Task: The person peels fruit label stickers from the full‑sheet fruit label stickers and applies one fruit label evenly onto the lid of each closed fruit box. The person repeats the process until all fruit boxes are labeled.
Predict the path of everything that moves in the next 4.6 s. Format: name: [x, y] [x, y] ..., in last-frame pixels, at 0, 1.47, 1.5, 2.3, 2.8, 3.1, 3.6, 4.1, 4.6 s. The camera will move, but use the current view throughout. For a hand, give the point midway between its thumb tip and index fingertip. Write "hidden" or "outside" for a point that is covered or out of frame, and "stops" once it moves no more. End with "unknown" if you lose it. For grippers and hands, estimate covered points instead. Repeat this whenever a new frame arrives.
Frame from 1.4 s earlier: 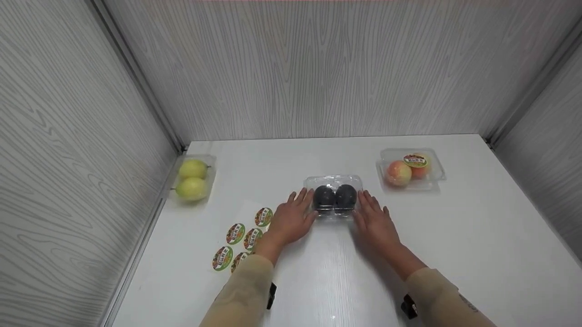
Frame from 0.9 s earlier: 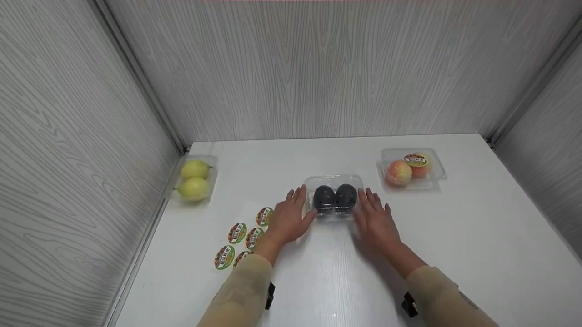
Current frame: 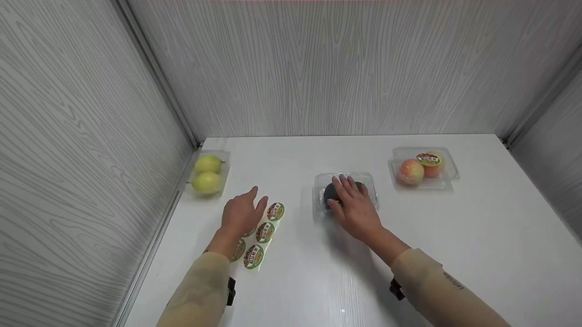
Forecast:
left hand: [258, 188] [251, 203] [251, 204] [256, 202] stops
right hand: [328, 186] [273, 216] stops

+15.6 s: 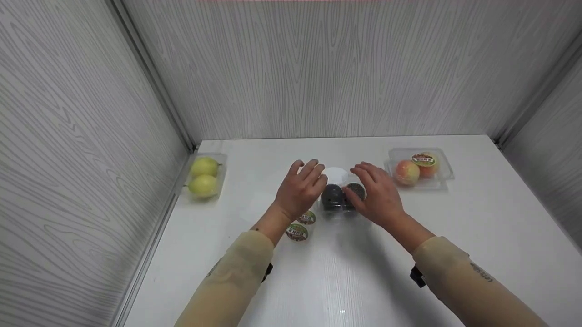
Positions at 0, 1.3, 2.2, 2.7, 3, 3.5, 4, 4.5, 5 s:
oval fruit label sticker: [335, 176] [338, 182] [344, 183] [345, 183] [347, 181] [348, 180] [346, 182] stops
left hand: [318, 171] [321, 176] [326, 178] [326, 176] [329, 175] stops
right hand: [343, 175] [350, 177] [353, 179] stops

